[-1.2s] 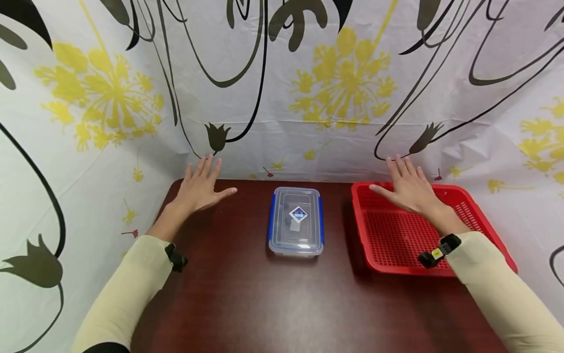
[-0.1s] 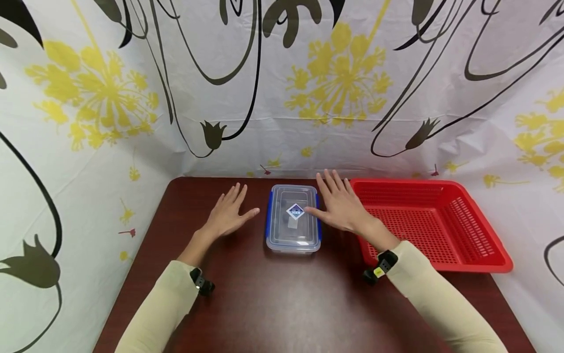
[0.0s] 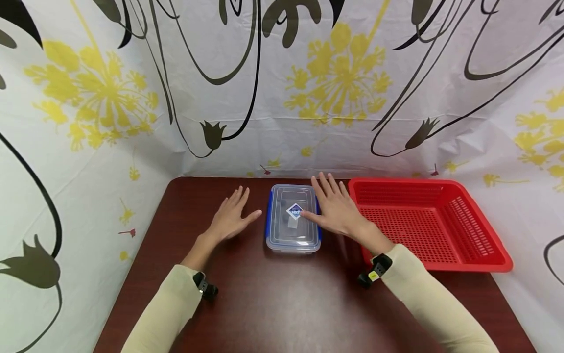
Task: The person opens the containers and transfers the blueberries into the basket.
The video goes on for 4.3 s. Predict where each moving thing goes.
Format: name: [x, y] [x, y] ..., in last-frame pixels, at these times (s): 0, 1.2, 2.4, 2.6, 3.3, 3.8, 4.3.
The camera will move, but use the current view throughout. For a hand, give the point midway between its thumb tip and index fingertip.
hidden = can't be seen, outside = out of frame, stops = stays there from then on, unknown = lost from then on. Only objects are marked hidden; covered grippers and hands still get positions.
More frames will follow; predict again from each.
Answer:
left hand: [259, 200] [273, 208] [272, 208] [271, 209] [267, 214] [274, 204] [291, 210]
right hand: [312, 195] [294, 205] [294, 205] [294, 205] [294, 204] [298, 201] [318, 206]

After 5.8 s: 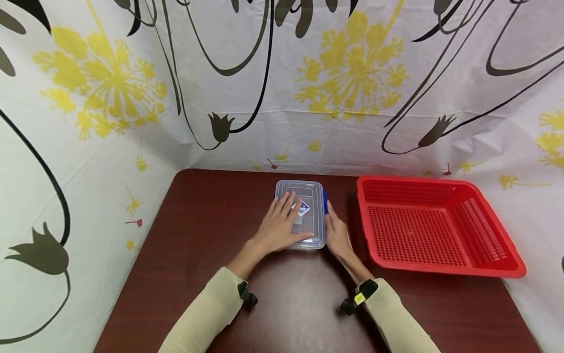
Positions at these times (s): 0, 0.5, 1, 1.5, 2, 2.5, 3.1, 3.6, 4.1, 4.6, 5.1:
clear plastic lid with diamond label: [300, 212] [300, 212] [300, 212] [300, 212] [299, 212] [299, 211] [292, 203] [263, 193] [231, 192] [223, 206] [224, 214]
right hand: [333, 208] [335, 212] [330, 211] [320, 226] [319, 229] [319, 228] [311, 221] [282, 211] [247, 209] [235, 220] [237, 228]

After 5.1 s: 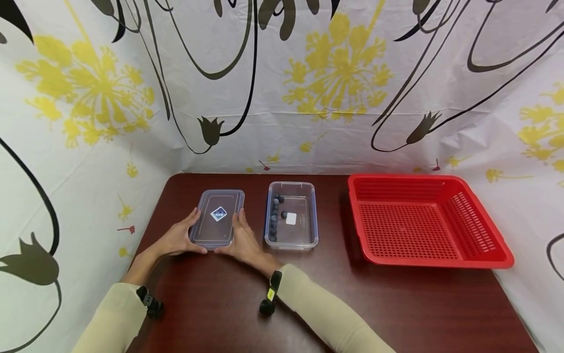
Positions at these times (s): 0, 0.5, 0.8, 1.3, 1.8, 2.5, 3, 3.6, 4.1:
left hand: [208, 230] [208, 233] [209, 232] [210, 228] [222, 222] [250, 218] [269, 221] [277, 221] [278, 222]
right hand: [230, 231] [230, 233] [229, 233] [226, 227] [261, 213] [294, 208] [293, 212] [290, 214] [290, 216]

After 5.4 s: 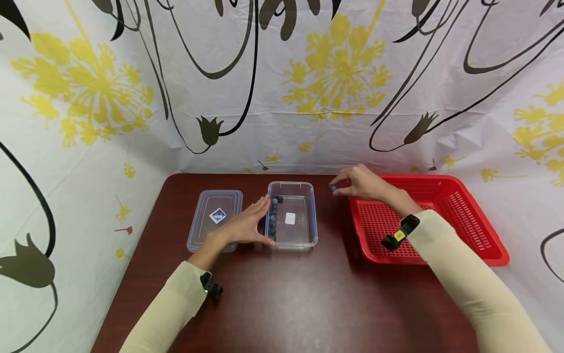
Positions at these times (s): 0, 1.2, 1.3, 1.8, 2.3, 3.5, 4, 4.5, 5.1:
blueberry: [333, 187] [380, 206] stops
blueberry: [280, 199] [280, 199] [280, 199] [280, 199] [280, 199] [280, 199] [279, 198] [279, 197] [305, 180]
right hand: [337, 190] [385, 208] [385, 208] [380, 190] [332, 182] [287, 200] [285, 201] [286, 197] [311, 182]

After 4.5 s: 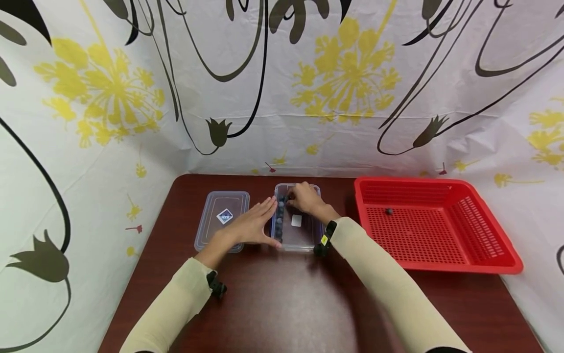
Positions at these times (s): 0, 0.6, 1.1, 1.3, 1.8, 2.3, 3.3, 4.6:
blueberry: [285, 199] [312, 183] [359, 187] [379, 193] [402, 208] [400, 211] [395, 213] [395, 213]
right hand: [292, 199] [318, 184] [364, 190] [385, 195] [408, 210] [407, 214] [358, 192] [291, 240]

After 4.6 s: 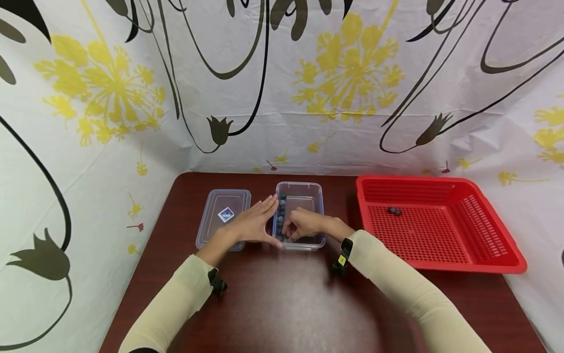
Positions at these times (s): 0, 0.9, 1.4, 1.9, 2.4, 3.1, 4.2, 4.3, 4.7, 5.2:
blueberry: [280, 237] [282, 236] [293, 226] [333, 206] [387, 198] [410, 211] hidden hidden [410, 215] [410, 215]
right hand: [292, 239] [289, 240] [299, 228] [339, 209] [394, 201] [416, 214] [338, 199] [327, 202] [301, 216] [291, 231]

